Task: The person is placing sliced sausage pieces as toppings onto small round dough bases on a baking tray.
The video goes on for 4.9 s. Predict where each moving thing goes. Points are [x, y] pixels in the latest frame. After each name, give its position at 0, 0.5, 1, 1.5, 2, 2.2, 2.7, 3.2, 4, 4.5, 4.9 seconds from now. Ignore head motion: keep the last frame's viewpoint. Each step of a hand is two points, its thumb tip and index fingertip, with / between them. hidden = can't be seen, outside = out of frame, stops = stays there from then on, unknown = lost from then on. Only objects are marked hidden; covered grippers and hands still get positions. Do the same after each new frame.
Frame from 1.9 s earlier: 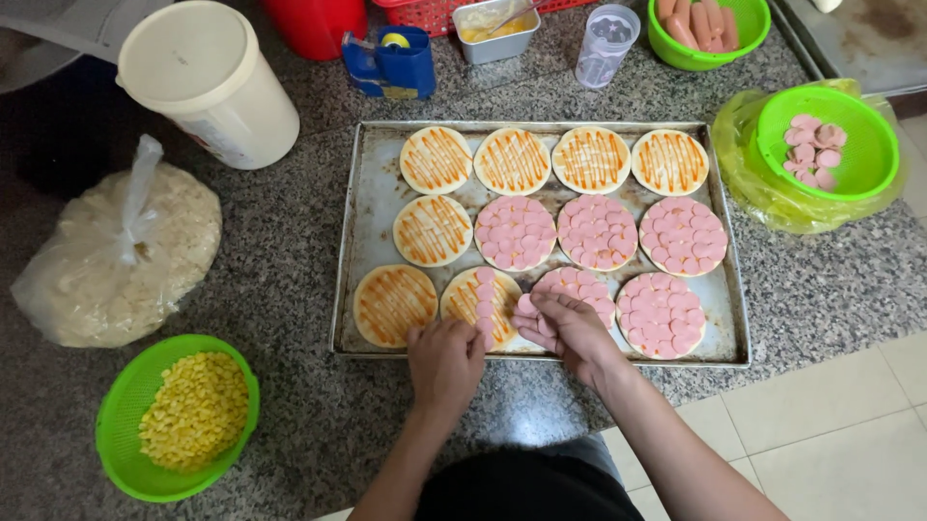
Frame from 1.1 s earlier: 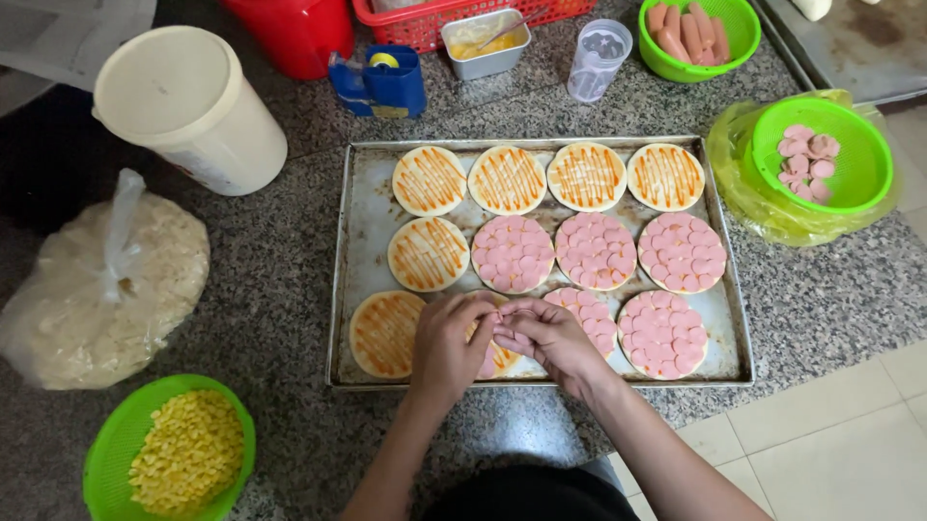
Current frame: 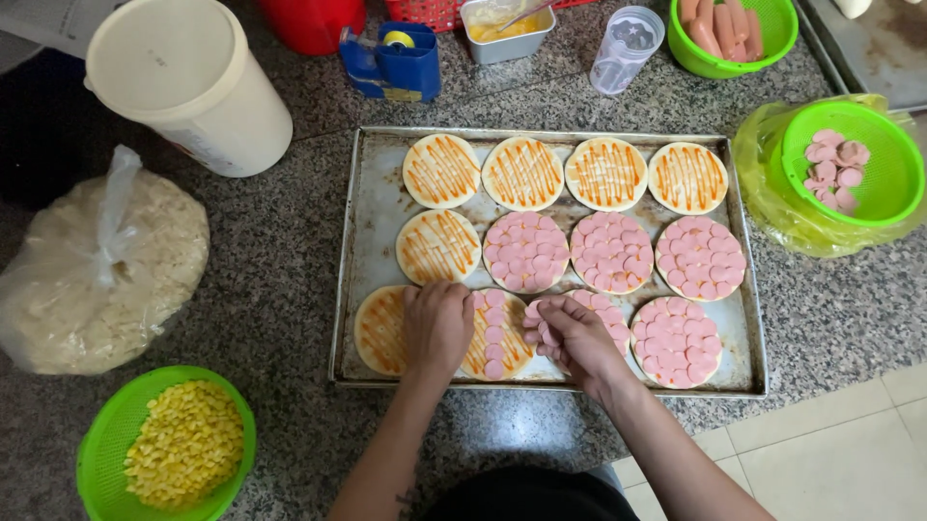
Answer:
handful of pink sausage slices: [539, 320] [531, 320] [525, 318] [588, 308] [590, 310] [573, 310] [532, 309] [524, 308] [519, 307] [506, 312] [497, 319]
left hand: [473, 298]/[466, 301] [480, 296]/[474, 298] [498, 306]/[498, 307] [531, 284]/[530, 285] [533, 281]/[527, 281] [535, 279]/[531, 279] [457, 294]/[449, 300] [457, 309]/[448, 314] [454, 308]/[444, 315] [481, 305]/[476, 303] [477, 320]/[472, 321]
right hand: [544, 303]/[538, 306] [538, 300]/[528, 305] [522, 306]/[518, 303] [591, 288]/[587, 291] [594, 293]/[586, 295] [583, 291]/[572, 293] [534, 295]/[514, 290] [528, 303]/[520, 289] [523, 306]/[521, 300] [508, 303]/[504, 300] [499, 302]/[494, 306]

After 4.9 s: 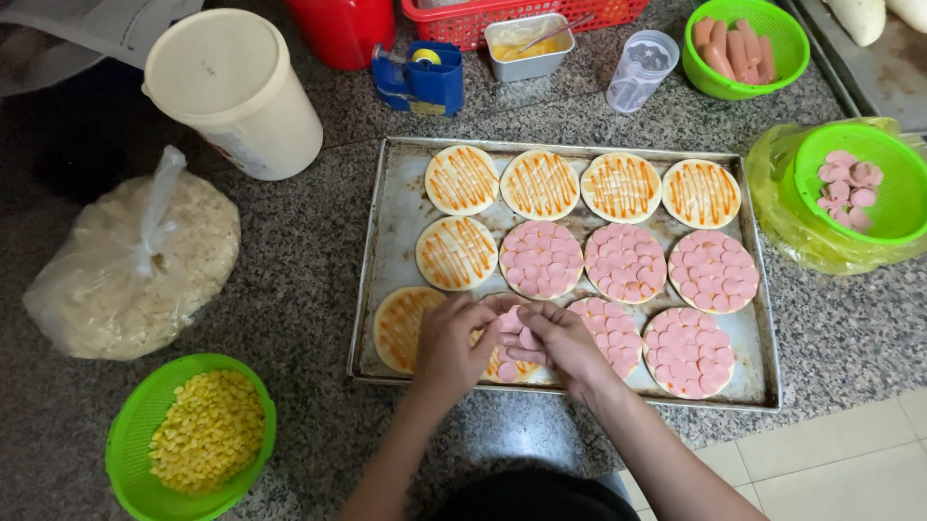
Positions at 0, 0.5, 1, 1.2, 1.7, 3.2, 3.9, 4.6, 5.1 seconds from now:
handful of pink sausage slices: [517, 327] [528, 324] [533, 328] [530, 330] [525, 333] [534, 336] [522, 343] [529, 347] [515, 354]
left hand: [498, 326]/[494, 327] [471, 327]/[465, 331] [461, 323]/[452, 329] [470, 337]/[468, 331] [487, 332]/[489, 324] [475, 343]/[465, 350] [463, 342]/[456, 347] [480, 359]/[468, 361] [505, 354]/[501, 351]
right hand: [519, 311]/[514, 315] [528, 319]/[525, 315] [533, 319]/[527, 318] [533, 318]/[527, 319] [527, 311]/[518, 321] [531, 323]/[528, 323] [525, 336]/[509, 326] [533, 339]/[524, 338] [524, 348]/[513, 340]

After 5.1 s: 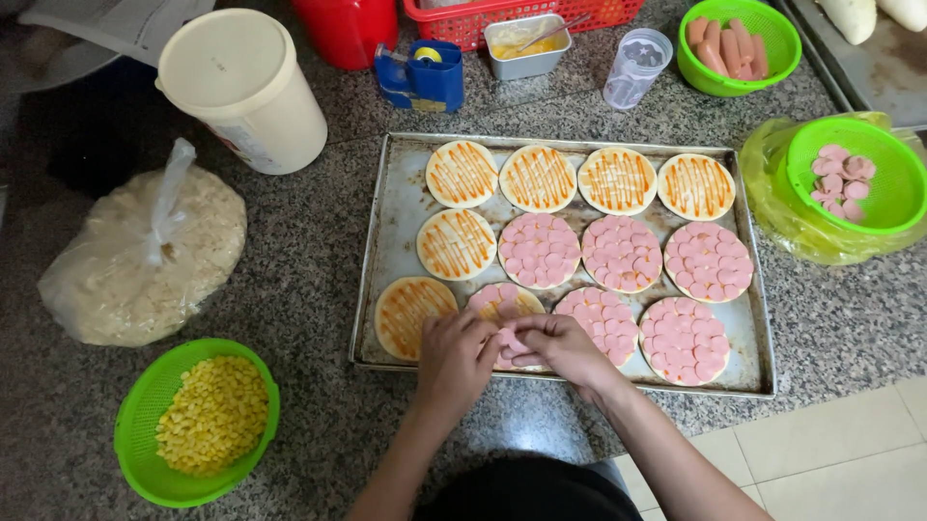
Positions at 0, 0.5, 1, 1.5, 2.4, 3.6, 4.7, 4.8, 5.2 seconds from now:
green colander of sausage slices: [857, 175] [857, 175] [857, 175] [857, 175] [857, 175] [900, 180] [894, 219] stops
left hand: [500, 339]/[496, 337] [490, 358]/[487, 357] [485, 347]/[476, 349] [517, 337]/[507, 332] [490, 306]/[481, 312] [688, 268]/[687, 258] [775, 261]/[773, 249] stops
right hand: [519, 336]/[509, 329] [523, 347]/[510, 341] [532, 331]/[514, 327] [541, 290]/[522, 306] [554, 291]/[538, 300] [853, 251]/[870, 215] [841, 244]/[833, 230] [850, 243]/[843, 233] [829, 245]/[809, 229]

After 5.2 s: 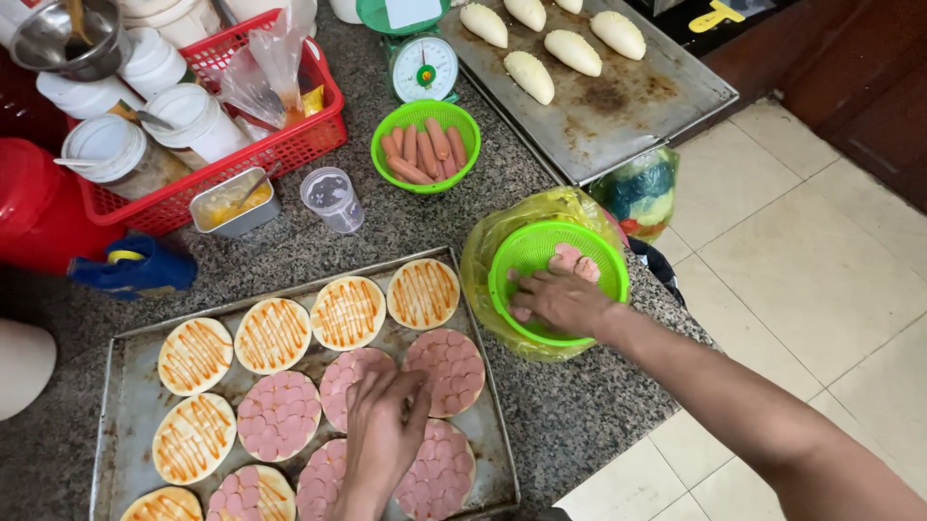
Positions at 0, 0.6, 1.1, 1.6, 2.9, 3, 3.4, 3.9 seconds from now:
handful of pink sausage slices: hidden [541, 280] [540, 281] [564, 257] [251, 461] [237, 473] [234, 487] [263, 494]
left hand: [425, 395]/[426, 381] [413, 400]/[412, 386] [409, 404]/[408, 386] [403, 404]/[403, 398] [199, 498]/[194, 494] [189, 497]/[184, 498] [166, 507]/[165, 512] outside
right hand: [529, 315]/[514, 302] [548, 275]/[545, 276] [536, 301]/[527, 274] [554, 255]/[551, 250] [242, 453]/[248, 446] [230, 459]/[235, 456] [223, 479]/[230, 480] [255, 472]/[266, 480]

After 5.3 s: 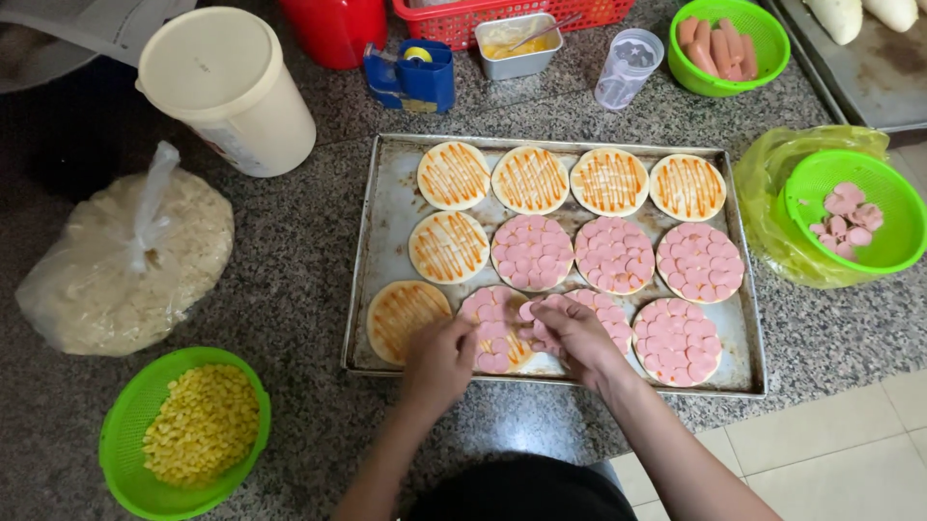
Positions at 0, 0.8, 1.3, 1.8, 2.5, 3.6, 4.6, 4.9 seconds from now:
handful of pink sausage slices: [539, 324] [520, 332] [535, 328] [529, 330] [528, 336] [521, 333] [528, 339] [542, 341]
left hand: [475, 335]/[476, 335] [497, 327]/[492, 329] [478, 318]/[473, 323] [484, 314]/[475, 319] [519, 330]/[510, 328] [507, 323]/[505, 322] [506, 329]/[506, 320] [523, 329]/[522, 326]
right hand: [531, 307]/[533, 314] [510, 321]/[510, 328] [524, 309]/[521, 323] [527, 298]/[517, 312] [520, 297]/[514, 313] [519, 301]/[514, 310] [523, 312]/[521, 319] [531, 327]/[531, 328]

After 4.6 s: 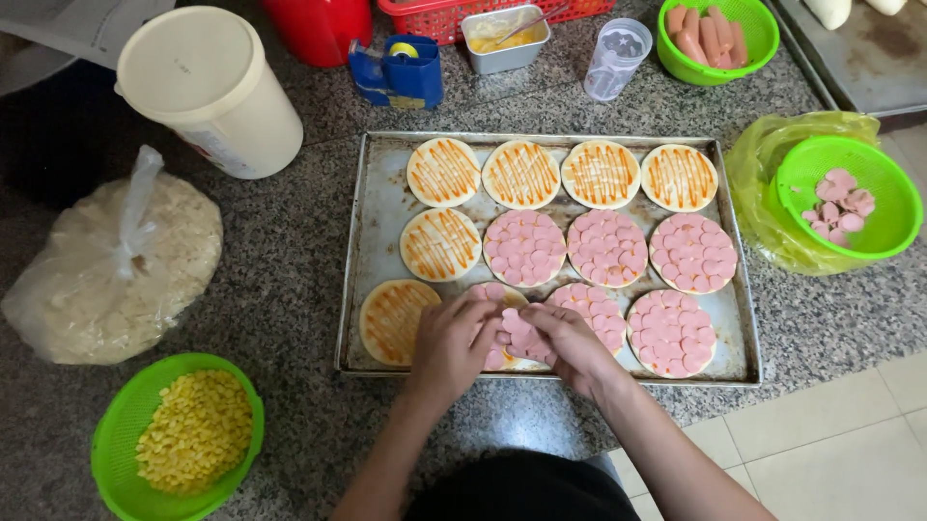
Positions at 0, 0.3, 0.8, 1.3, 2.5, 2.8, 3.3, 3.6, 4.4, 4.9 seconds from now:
handful of pink sausage slices: [523, 333] [537, 334] [582, 327] [581, 322] [581, 330] [579, 330] [570, 332] [589, 329] [578, 330] [567, 330]
left hand: [500, 323]/[500, 314] [517, 323]/[516, 320] [522, 310]/[521, 310] [520, 294]/[510, 295] [526, 316]/[516, 317] [528, 315]/[518, 318] [550, 325]/[540, 320] [527, 314]/[528, 313] [531, 327]/[521, 327] [553, 325]/[544, 322]
right hand: [517, 306]/[516, 312] [526, 321]/[526, 321] [572, 303]/[569, 312] [572, 300]/[568, 309] [575, 319]/[577, 324] [570, 317]/[570, 322] [578, 308]/[563, 315] [594, 296]/[580, 316] [577, 322]/[574, 323] [561, 323]/[561, 318]

